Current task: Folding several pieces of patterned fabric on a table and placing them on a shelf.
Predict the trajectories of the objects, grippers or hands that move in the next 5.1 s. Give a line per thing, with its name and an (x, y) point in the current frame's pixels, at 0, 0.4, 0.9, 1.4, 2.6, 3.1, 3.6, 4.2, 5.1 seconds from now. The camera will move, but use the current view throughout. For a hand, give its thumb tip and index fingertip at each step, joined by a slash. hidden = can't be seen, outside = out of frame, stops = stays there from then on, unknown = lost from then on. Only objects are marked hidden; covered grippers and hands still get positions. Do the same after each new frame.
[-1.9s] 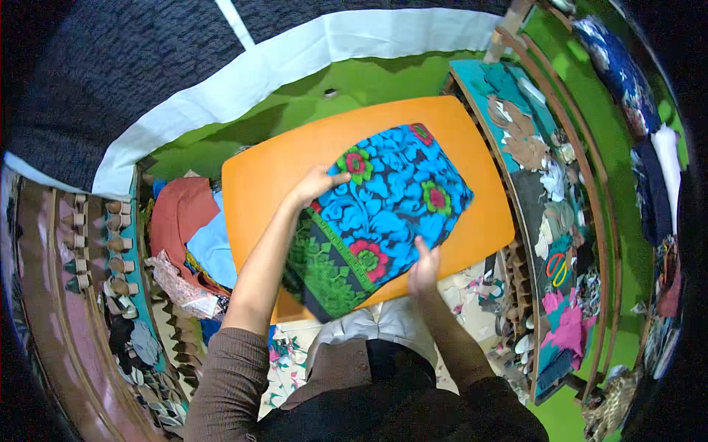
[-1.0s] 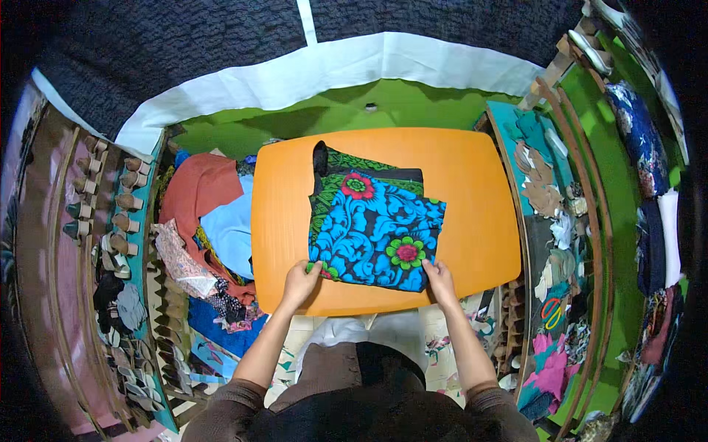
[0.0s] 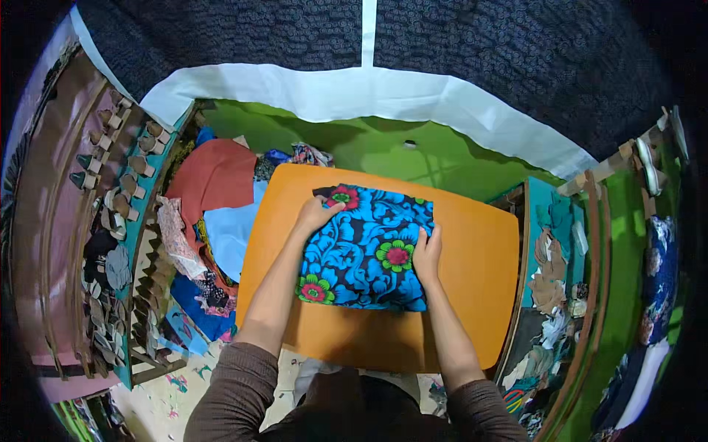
blue floral fabric: (365, 249) (363, 250) (371, 252) (374, 248) (362, 258) (365, 278) (377, 282) (399, 284) (448, 358)
left hand: (338, 202)/(322, 195) (326, 197)/(317, 192) (295, 230)/(284, 216) (344, 258)/(339, 235) (346, 228)/(337, 200) (344, 233)/(333, 241) (351, 250)/(336, 256) (376, 280)/(368, 252) (430, 343)/(434, 325)
right hand: (419, 229)/(426, 222) (419, 223)/(433, 215) (439, 259)/(452, 249) (417, 277)/(431, 264) (397, 247)/(399, 210) (403, 255)/(394, 245) (407, 236)/(420, 212) (429, 314)/(434, 309) (454, 385)/(472, 370)

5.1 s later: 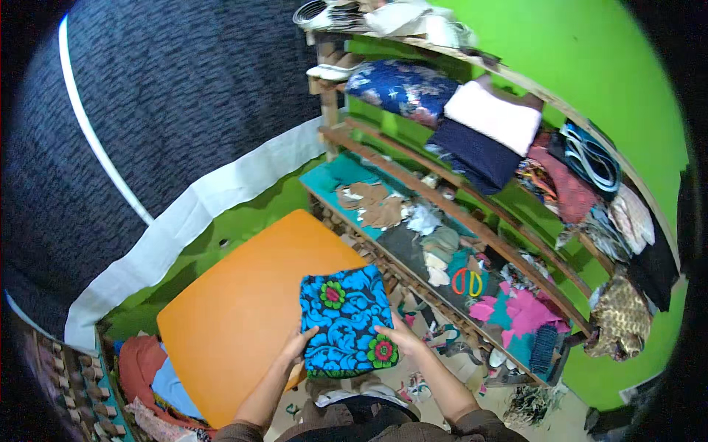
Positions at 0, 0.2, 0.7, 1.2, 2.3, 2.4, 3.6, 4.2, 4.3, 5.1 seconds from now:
blue floral fabric: (347, 322) (365, 274) (428, 161) (479, 122) (487, 107) stops
left hand: (318, 327)/(315, 317) (332, 290)/(326, 272) (379, 158)/(364, 141) (448, 95)/(436, 92) (471, 78)/(468, 75) (467, 80)/(466, 75) (423, 215)/(425, 184) (296, 366)/(277, 353) (276, 392)/(254, 381) outside
right hand: (373, 329)/(378, 308) (408, 289)/(411, 261) (477, 154)/(470, 134) (523, 116)/(506, 116) (515, 122)/(531, 109) (504, 136)/(513, 110) (459, 204)/(472, 180) (303, 358)/(288, 338) (281, 383)/(264, 366) outside

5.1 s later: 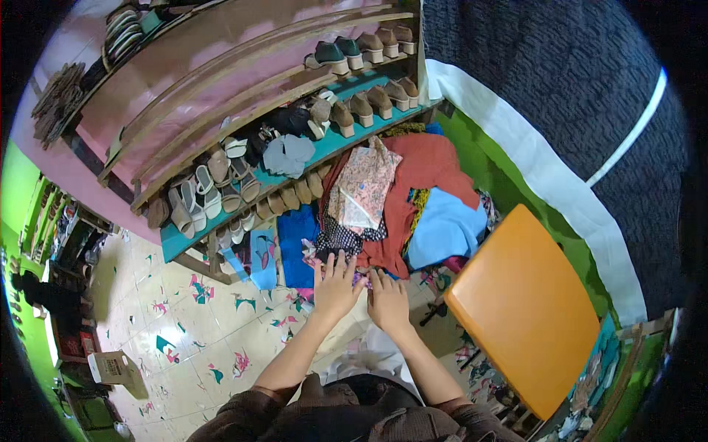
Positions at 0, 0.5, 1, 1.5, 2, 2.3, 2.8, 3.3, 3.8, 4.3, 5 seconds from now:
pink floral fabric: (363, 186) (363, 186) (363, 183) (374, 185) (451, 202) (521, 283) (516, 313) (522, 302) (525, 299) (540, 290) (572, 305)
left hand: (365, 281)/(354, 257) (374, 231)/(364, 217) (381, 195)/(377, 186) (358, 196)/(356, 185) (457, 192)/(466, 174) (509, 271)/(525, 248) (489, 315)/(513, 300) (501, 303)/(508, 279) (501, 303)/(512, 301) (510, 291)/(523, 286) (549, 296)/(558, 292)
right hand: (371, 292)/(376, 270) (383, 220)/(381, 223) (383, 201)/(392, 202) (398, 182)/(395, 179) (498, 191)/(494, 185) (580, 279)/(585, 266) (568, 334)/(576, 326) (525, 340)/(526, 340) (521, 350)/(531, 330) (566, 319)/(570, 313) (602, 353)/(604, 349)

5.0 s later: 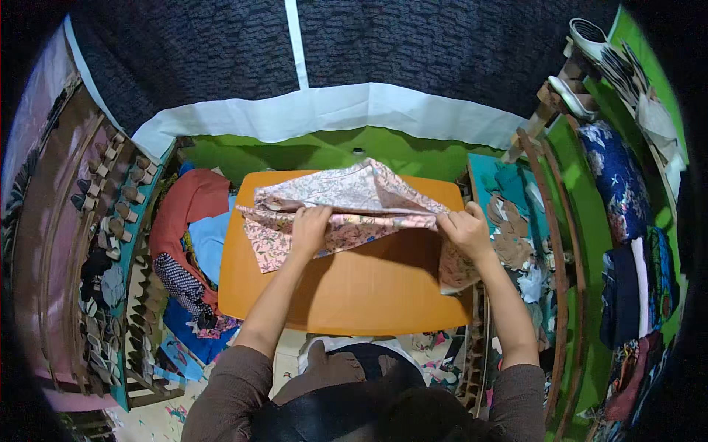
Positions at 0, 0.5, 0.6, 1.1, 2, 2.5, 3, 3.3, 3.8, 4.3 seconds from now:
pink floral fabric: (354, 210) (356, 218) (352, 217) (337, 219) (324, 173) (336, 236) (331, 266) (321, 275) (337, 250) (348, 231)
left hand: (323, 224)/(329, 213) (285, 215)/(289, 206) (280, 212)/(284, 202) (253, 237)/(258, 231) (225, 204)/(228, 191) (248, 294)/(251, 280) (223, 317)/(226, 306) (215, 310)/(217, 301) (217, 269)/(219, 261) (227, 206)/(227, 197)
right hand: (445, 221)/(442, 216) (467, 232)/(467, 224) (472, 218)/(470, 208) (452, 233)/(448, 221) (480, 210)/(476, 201) (452, 291)/(447, 283) (452, 323)/(452, 317) (466, 326)/(465, 321) (468, 290)/(471, 285) (469, 211)/(470, 207)

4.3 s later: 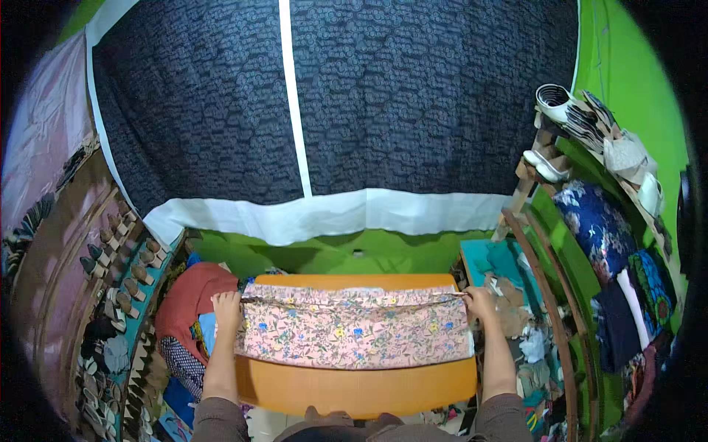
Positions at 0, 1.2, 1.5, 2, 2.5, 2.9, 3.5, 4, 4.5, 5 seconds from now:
pink floral fabric: (354, 329) (335, 321) (332, 324) (317, 321) (312, 317) (330, 322) (353, 323) (359, 320) (351, 325) (343, 328)
left hand: (238, 304)/(238, 297) (277, 337)/(271, 323) (265, 347)/(257, 332) (245, 349)/(240, 334) (247, 327)/(244, 313) (301, 342)/(301, 327) (386, 355)/(386, 340) (377, 334)/(373, 318) (325, 332)/(319, 317) (313, 356)/(305, 339)
right hand: (463, 297)/(464, 293) (368, 335)/(379, 321) (283, 365)/(283, 353) (254, 352)/(252, 348) (268, 316)/(272, 302) (339, 335)/(339, 320) (443, 341)/(452, 326) (427, 303)/(437, 291) (394, 328)/(403, 310) (382, 354)/(382, 337)

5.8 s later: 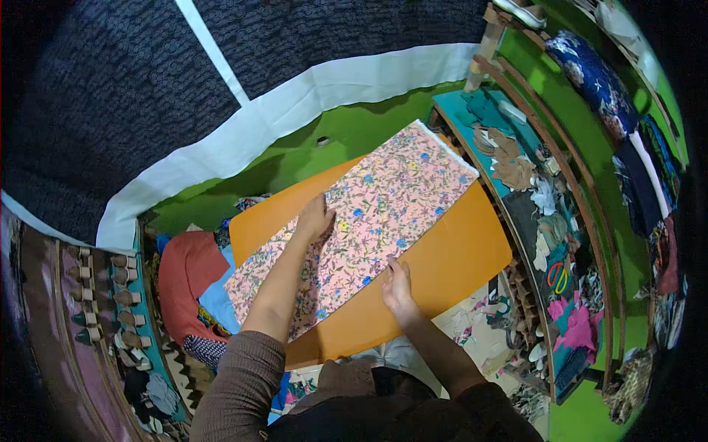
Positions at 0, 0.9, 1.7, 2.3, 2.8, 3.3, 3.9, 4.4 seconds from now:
pink floral fabric: (356, 228) (354, 233) (357, 200) (334, 261) (335, 265) (327, 252) stops
left hand: (334, 209)/(323, 190) (338, 207)/(331, 207) (271, 188)/(281, 183) (273, 284)/(259, 277) (294, 264)/(283, 263) (292, 260)/(271, 256) (328, 296)/(308, 286) (303, 289)/(280, 281)
right hand: (391, 260)/(402, 260) (397, 241)/(393, 237) (400, 264)/(401, 256) (377, 267)/(375, 255) (388, 232)/(396, 229) (358, 198)/(358, 187) (374, 208)/(372, 189) (329, 242)/(316, 227)

